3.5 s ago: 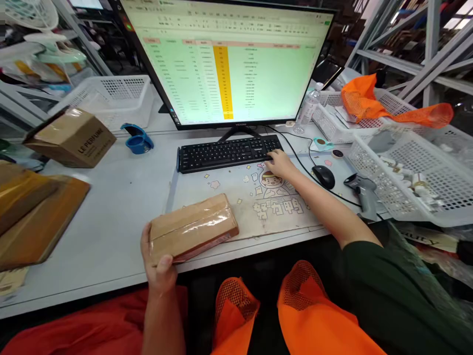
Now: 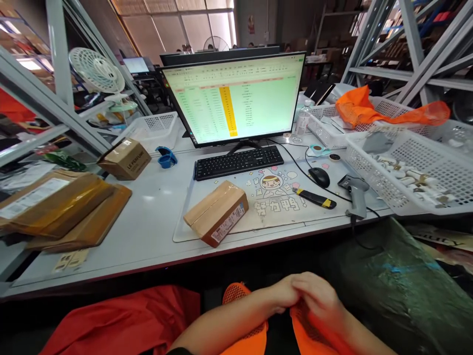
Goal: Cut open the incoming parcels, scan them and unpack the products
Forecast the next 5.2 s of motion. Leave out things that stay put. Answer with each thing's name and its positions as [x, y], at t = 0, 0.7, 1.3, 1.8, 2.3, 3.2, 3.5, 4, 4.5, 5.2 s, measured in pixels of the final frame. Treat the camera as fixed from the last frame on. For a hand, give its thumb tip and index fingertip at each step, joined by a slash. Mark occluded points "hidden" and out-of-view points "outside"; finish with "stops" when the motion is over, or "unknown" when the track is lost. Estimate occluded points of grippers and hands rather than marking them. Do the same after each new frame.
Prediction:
small taped cardboard box: [217, 212] [217, 212] [201, 215] [201, 214] [207, 212] [205, 213] [187, 217] [197, 224] [193, 222] [232, 221]
black and yellow utility knife: [315, 198] [315, 198] hidden hidden [284, 221] [288, 193] [301, 206] [244, 249] [235, 243] [251, 225]
right hand: [310, 286]/[294, 281] [327, 220]/[322, 210] [261, 169]/[261, 158] [282, 180]/[286, 172] [289, 228]/[285, 211] [288, 206]/[291, 193] [302, 215]/[305, 204] [254, 257]/[246, 240] [245, 248]/[241, 234] [265, 232]/[259, 221]

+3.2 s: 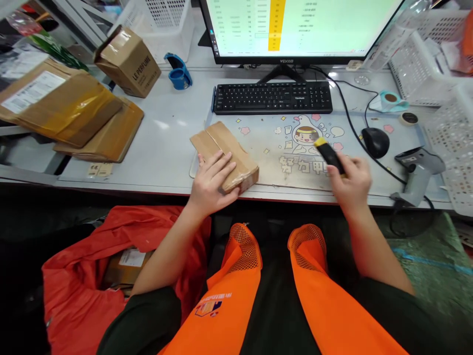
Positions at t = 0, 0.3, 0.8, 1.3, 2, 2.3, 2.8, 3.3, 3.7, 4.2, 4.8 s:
small taped cardboard box: [225, 156] [204, 155] [214, 167] [210, 164] [255, 173] [257, 172] [259, 173] [258, 175] [259, 175] [254, 177] [256, 171]
black and yellow utility knife: [330, 156] [338, 176] [263, 205] [253, 197] [280, 184] [275, 177] [291, 168] [369, 170] [341, 169] stops
left hand: [231, 186]/[231, 168] [190, 178]/[180, 165] [177, 166]/[187, 152] [228, 196]/[216, 176] [246, 190]/[234, 177] [253, 190]/[241, 180] [254, 191]/[243, 182] [249, 189]/[244, 180] [271, 167]/[284, 149] [259, 137]/[263, 138] [212, 188]/[203, 182]
right hand: [324, 172]/[331, 157] [336, 186]/[342, 174] [272, 215]/[267, 197] [264, 204]/[262, 189] [296, 197]/[290, 182] [290, 188]/[286, 175] [312, 170]/[307, 165] [367, 171]/[373, 170] [294, 175]/[298, 156] [299, 193]/[284, 195] [307, 171]/[299, 174]

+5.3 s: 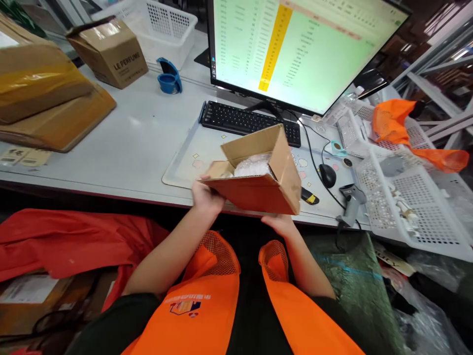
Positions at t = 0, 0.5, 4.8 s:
small taped cardboard box: [259, 176] [251, 153] hidden
left hand: [210, 170]/[220, 160] [223, 151]/[234, 148] unknown
right hand: [256, 217]/[265, 192] [255, 155]/[271, 118] unknown

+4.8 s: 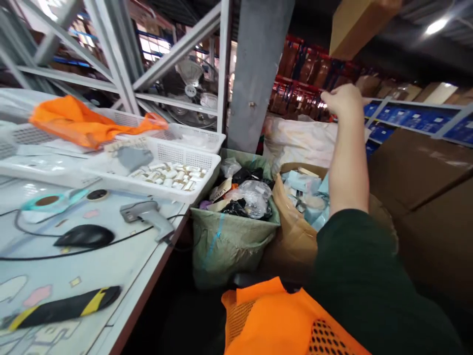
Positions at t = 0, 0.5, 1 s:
right hand: [320, 83]/[327, 89] outside unknown

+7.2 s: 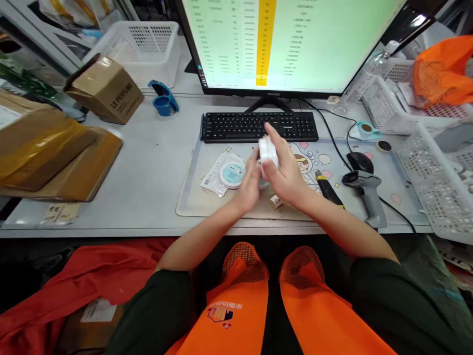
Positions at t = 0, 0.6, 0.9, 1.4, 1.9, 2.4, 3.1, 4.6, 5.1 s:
round white jar with blue label: [268, 155] [280, 287] [282, 296] [282, 298] [282, 303] [269, 295] [278, 288] [276, 314] [292, 313]
white jar lid: [273, 154] [286, 270] [286, 271] [284, 277] [284, 283] [311, 275] [285, 250] [292, 277] [286, 277]
right hand: [263, 167]/[266, 125] [285, 291]/[275, 264] [278, 294]/[281, 245] [286, 308]/[286, 258] [278, 310]/[271, 267] [325, 296]/[306, 244] [283, 299]/[285, 300] [310, 308]/[289, 246] [283, 306]/[285, 263]

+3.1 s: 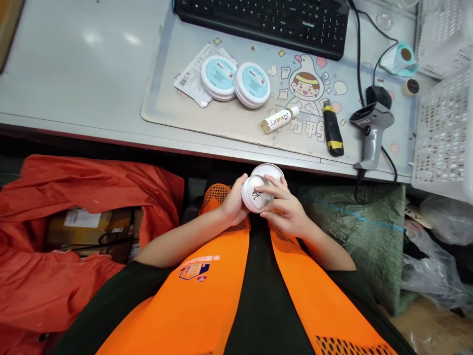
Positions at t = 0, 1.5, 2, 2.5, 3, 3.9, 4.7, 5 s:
round white jar with blue label: [256, 193] [251, 210] [270, 202] [283, 210] [308, 203] [286, 152] [257, 116] [257, 116]
round white jar with blue label: [252, 84] [252, 84] [252, 84] [252, 84] [252, 84] [252, 84] [265, 146] [271, 171]
white jar lid: [269, 175] [272, 193] [265, 193] hidden hidden hidden hidden hidden
left hand: [247, 174]/[269, 178] [245, 177]/[268, 190] [253, 182]/[265, 167] [273, 225]/[283, 204] [274, 210]/[298, 195] [259, 171]/[264, 122] unknown
right hand: [258, 213]/[260, 215] [284, 216]/[275, 168] [258, 214]/[269, 177] [289, 183]/[258, 172] [299, 178]/[275, 163] [302, 173]/[297, 144] [304, 175]/[329, 136] [259, 185]/[267, 150]

